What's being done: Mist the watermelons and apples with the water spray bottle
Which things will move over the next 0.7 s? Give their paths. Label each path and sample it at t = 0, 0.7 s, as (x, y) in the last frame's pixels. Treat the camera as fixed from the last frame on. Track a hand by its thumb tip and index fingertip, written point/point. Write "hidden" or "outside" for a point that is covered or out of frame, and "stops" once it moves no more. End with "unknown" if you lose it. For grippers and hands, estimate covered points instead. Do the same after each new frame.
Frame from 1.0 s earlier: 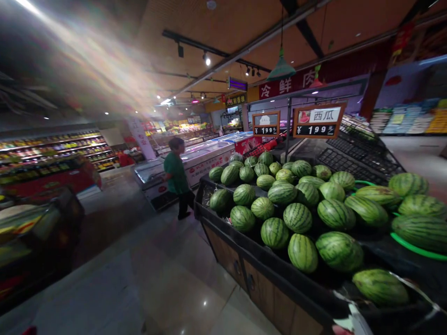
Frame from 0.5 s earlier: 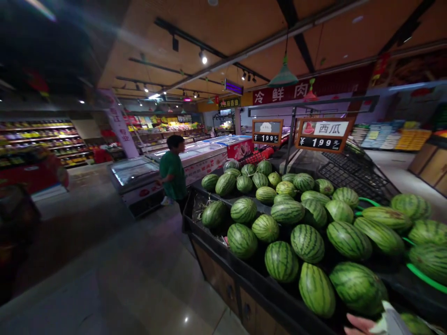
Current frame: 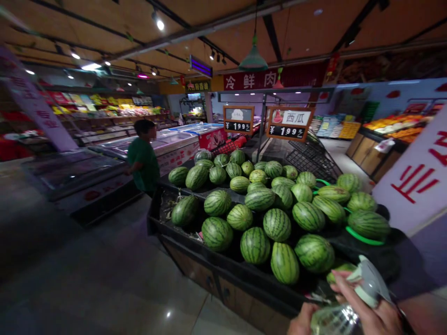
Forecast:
clear spray bottle with white trigger: (342, 313) (331, 310)
left hand: (346, 331)/(327, 320) (323, 308)/(320, 305)
right hand: (343, 279)/(344, 274) (326, 268)/(321, 267)

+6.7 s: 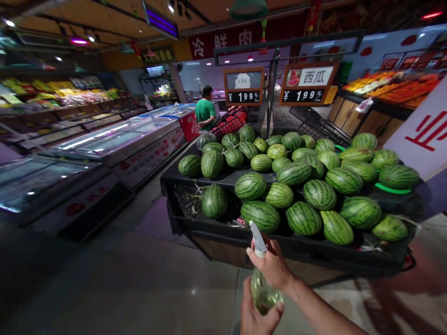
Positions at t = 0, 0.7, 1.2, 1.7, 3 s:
clear spray bottle with white trigger: (265, 282) (251, 243) (272, 194) (276, 150) (200, 152)
left hand: (274, 300)/(260, 279) (260, 274)/(250, 241) (273, 215)/(262, 197) (278, 163)/(270, 157) (198, 156)/(199, 156)
right hand: (252, 247)/(249, 249) (248, 211)/(250, 215) (272, 166)/(273, 172) unknown

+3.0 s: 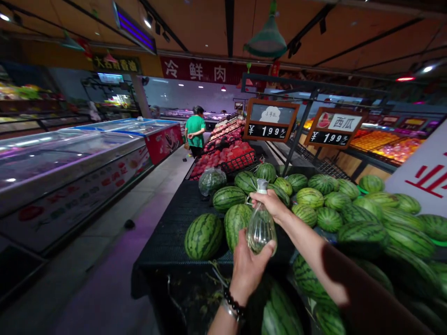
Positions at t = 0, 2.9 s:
clear spray bottle with white trigger: (261, 224) (244, 248)
right hand: (251, 195)/(254, 202) (234, 212)/(244, 218)

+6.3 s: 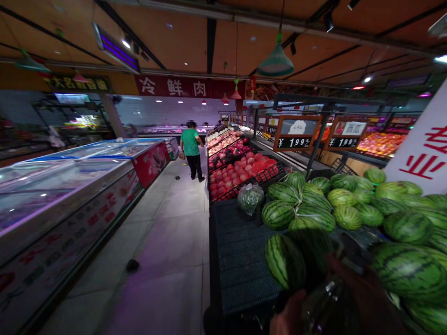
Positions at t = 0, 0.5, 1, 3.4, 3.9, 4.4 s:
clear spray bottle with white trigger: (330, 300) (316, 278) (295, 310) (175, 235) (204, 234) (233, 211)
right hand: (326, 254)/(329, 264) (320, 241)/(325, 247) (293, 260)/(298, 270) (179, 219)/(188, 224) (212, 210)/(218, 217) (239, 191)/(245, 200)

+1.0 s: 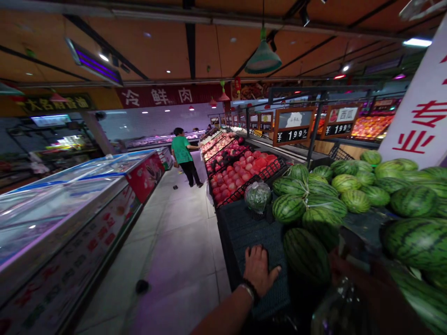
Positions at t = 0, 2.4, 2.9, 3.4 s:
clear spray bottle with white trigger: (340, 303) (189, 246) (221, 239) (246, 211)
right hand: (326, 252)/(331, 260) (190, 229)/(200, 233) (225, 214)/(232, 220) (248, 190)/(256, 198)

